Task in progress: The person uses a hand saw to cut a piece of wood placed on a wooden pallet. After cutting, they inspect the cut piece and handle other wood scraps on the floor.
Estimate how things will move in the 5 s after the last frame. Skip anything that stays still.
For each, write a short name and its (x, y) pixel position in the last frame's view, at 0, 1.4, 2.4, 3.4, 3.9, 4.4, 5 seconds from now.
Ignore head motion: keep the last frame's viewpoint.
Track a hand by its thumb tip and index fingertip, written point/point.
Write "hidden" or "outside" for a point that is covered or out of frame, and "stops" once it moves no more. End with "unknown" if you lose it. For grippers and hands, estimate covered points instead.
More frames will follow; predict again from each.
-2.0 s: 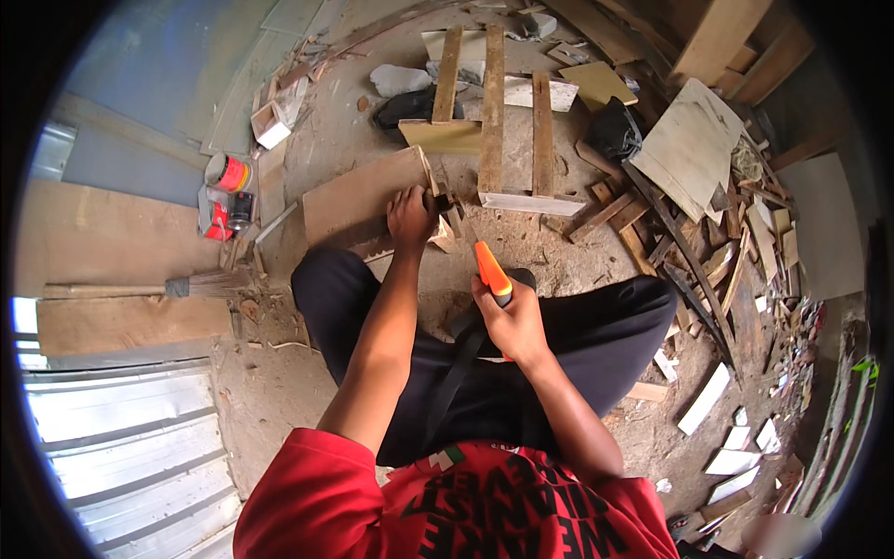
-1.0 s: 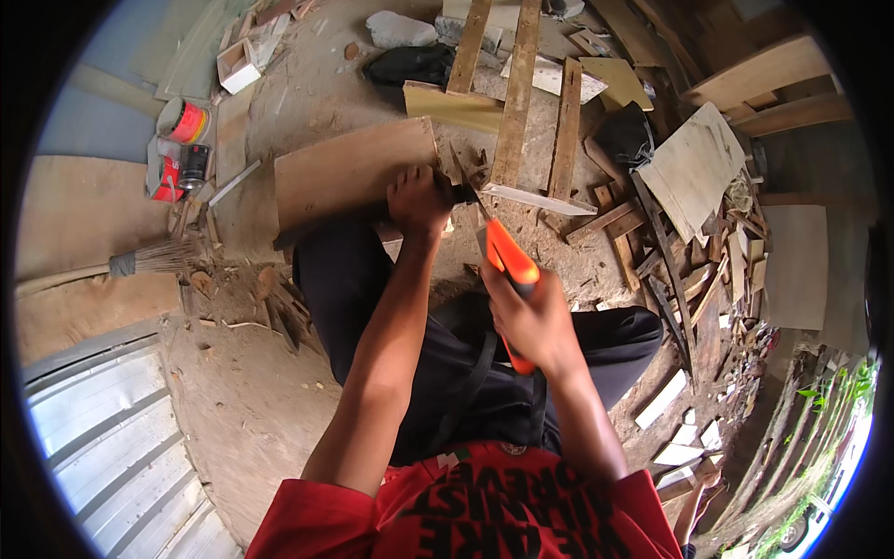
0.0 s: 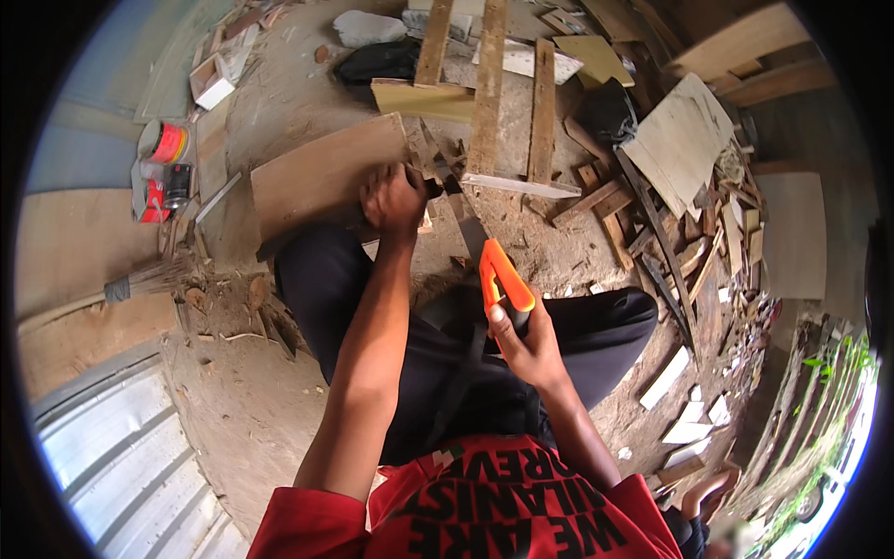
hand saw with orange handle: (475, 238) (482, 288) (468, 254) (490, 270) (494, 297) (488, 288) (485, 279)
left hand: (406, 169)/(400, 174) (415, 174)/(415, 179) (411, 152)/(406, 156) stops
right hand: (490, 307)/(498, 292) (496, 348)/(502, 349) (479, 324)/(487, 331) (510, 335)/(511, 337) (520, 376)/(518, 375) (506, 363)/(509, 365) (505, 347)/(506, 349)

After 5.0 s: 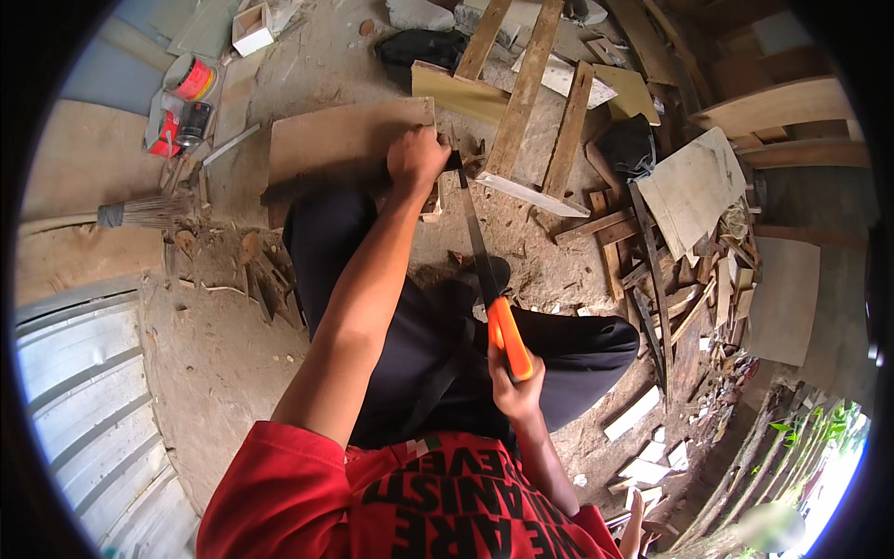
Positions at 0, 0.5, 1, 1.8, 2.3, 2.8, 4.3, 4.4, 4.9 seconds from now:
hand saw with orange handle: (486, 277) (475, 218) (470, 171) (466, 194) (484, 271) (549, 279) (498, 275) (490, 274) (491, 266)
dark brown wood strip: (360, 179) (361, 176) (363, 172) (358, 175) (363, 176) (360, 170) (359, 198) (361, 197) (370, 204)
left hand: (444, 142)/(433, 142) (433, 140)/(429, 142) (434, 145)/(432, 145) (423, 132)/(419, 137) (434, 134)/(423, 138) (448, 137)/(430, 133) (440, 157)/(426, 161) (435, 157)/(422, 153) (431, 147)/(408, 127)
right hand: (492, 347)/(493, 350) (474, 283)/(480, 291) (469, 232)/(474, 247) (471, 258)/(475, 257) (482, 339)/(488, 344) (522, 344)/(522, 349) (487, 344)/(500, 326) (482, 343)/(496, 327) (495, 333)/(505, 340)

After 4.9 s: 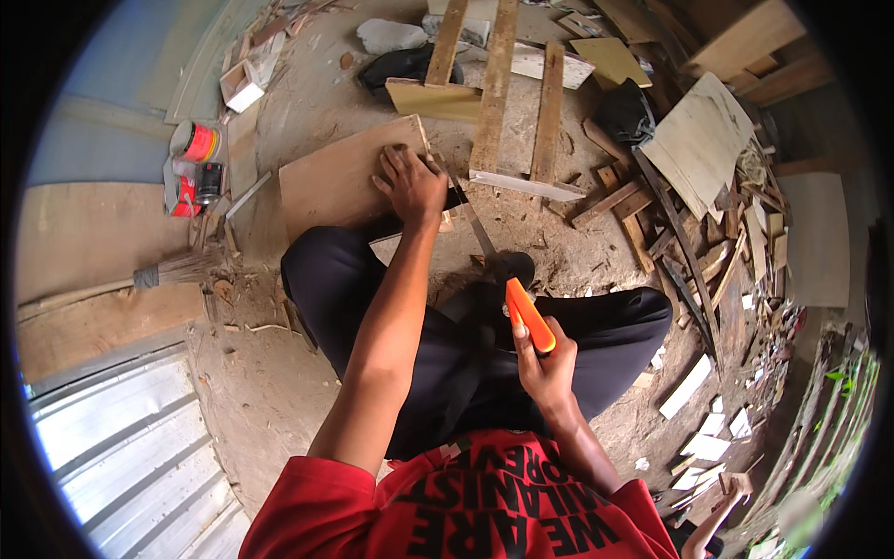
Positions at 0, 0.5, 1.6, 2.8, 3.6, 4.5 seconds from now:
hand saw with orange handle: (497, 263) (488, 241) (489, 242) (497, 247) (512, 253) (529, 238)
dark brown wood strip: (383, 226) (385, 231) (384, 228) (384, 227) (385, 224) (358, 265)
left hand: (428, 161)/(401, 148) (425, 166)/(407, 150) (426, 166)/(407, 155) (429, 156)/(409, 145) (441, 155)/(431, 154) (444, 228)/(435, 194)
right hand: (512, 327)/(525, 332) (496, 283)/(509, 293) (497, 288)/(512, 301) (511, 295)/(523, 306) (524, 295)/(536, 286) (507, 238)/(506, 228)

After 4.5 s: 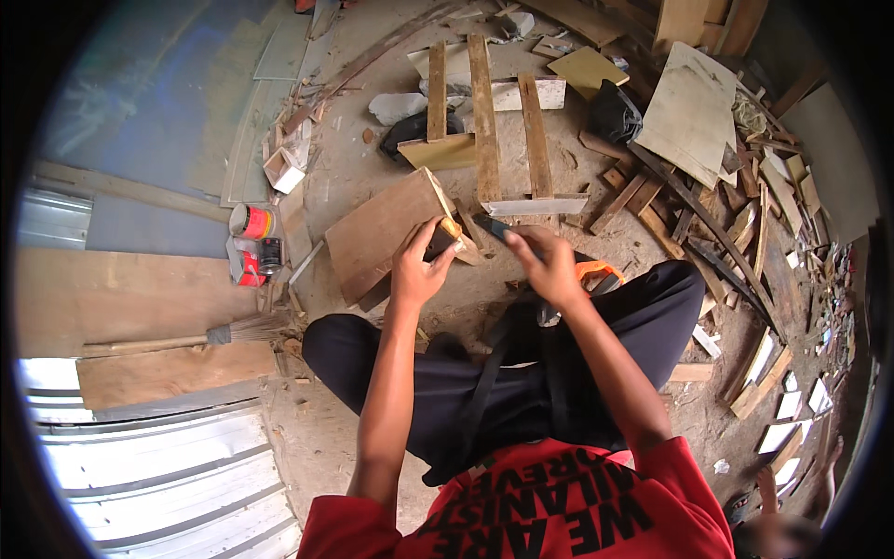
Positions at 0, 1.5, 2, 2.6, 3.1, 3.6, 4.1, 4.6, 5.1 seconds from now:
dark brown wood strip: (388, 284) (474, 228) (503, 236) (507, 214) (576, 129) (580, 126) (580, 128) (574, 126) (573, 120)
left hand: (454, 244)/(440, 218) (439, 212)/(426, 195) (466, 218)/(451, 206) (471, 209)/(467, 204) (463, 216)/(423, 201) (477, 230)/(426, 203) unknown
right hand: (509, 241)/(511, 235) (559, 271)/(572, 266) (534, 284)/(556, 245) (555, 260)/(568, 257) (573, 184)/(593, 183) (578, 170)/(595, 174) (578, 176)/(592, 181) (575, 176)/(590, 178) (562, 155)/(597, 133)

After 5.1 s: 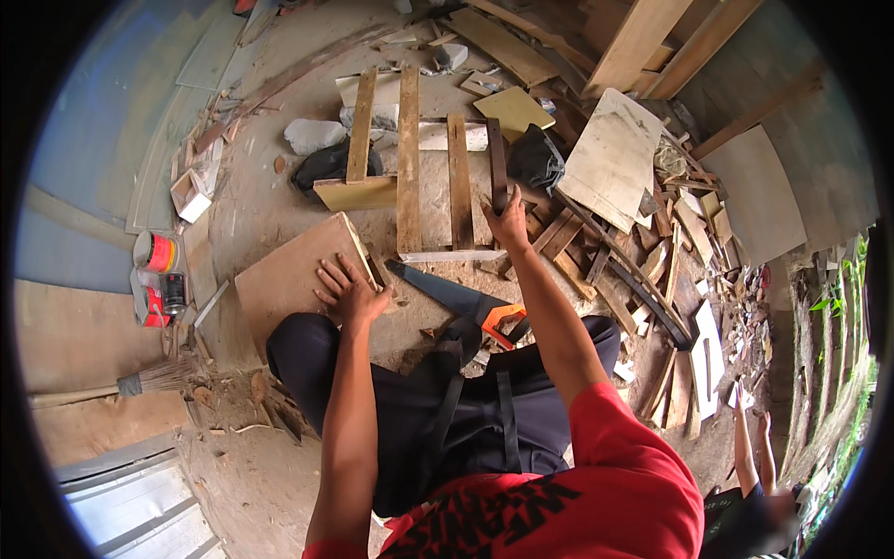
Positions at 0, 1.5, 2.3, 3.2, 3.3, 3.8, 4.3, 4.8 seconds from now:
dark brown wood strip: (497, 170) (502, 184) (447, 173) (440, 186) (439, 187) (439, 180) stops
right hand: (482, 205)/(520, 184) (490, 171)/(510, 164) (434, 152)/(454, 150) (428, 165)/(450, 165) (428, 165)/(450, 166) (431, 190)/(455, 176) (430, 200)/(446, 181) (519, 262)/(520, 266)

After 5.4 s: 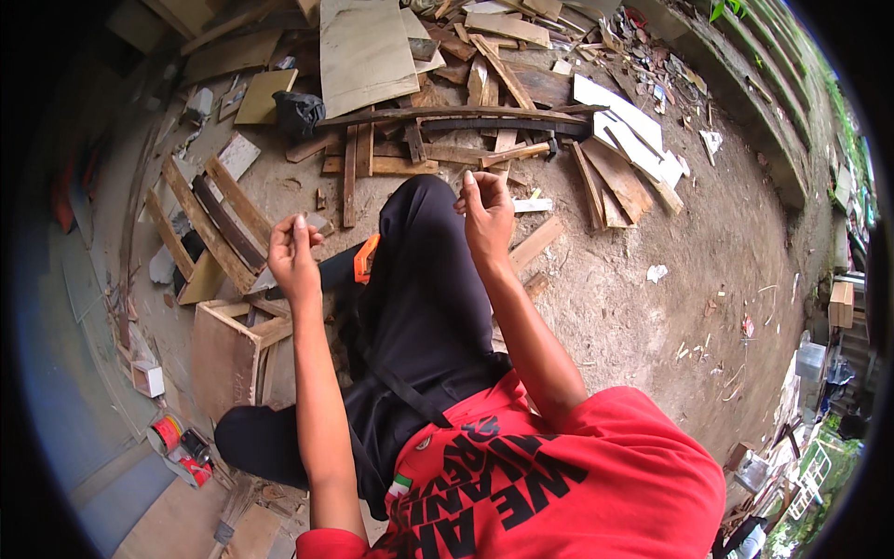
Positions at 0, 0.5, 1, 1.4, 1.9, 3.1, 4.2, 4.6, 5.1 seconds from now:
white wood strip: (528, 205) (528, 205) (528, 205) (528, 205) (528, 205) (486, 155) (260, 173) stops
left hand: (296, 222)/(300, 220) (237, 293)/(240, 288) (244, 326)/(248, 321) (245, 312)/(249, 307) (251, 269)/(257, 262) (256, 217)/(262, 214) (219, 324)/(212, 317) (221, 323)/(211, 311) (227, 319)/(218, 308)
right hand: (469, 173)/(462, 184) (293, 233)/(301, 225) (285, 277)/(292, 267) (291, 270)/(301, 267) (293, 245)/(302, 246) (488, 149)/(489, 148) (280, 173)/(286, 161) (270, 181)/(279, 166) (275, 184)/(284, 162)

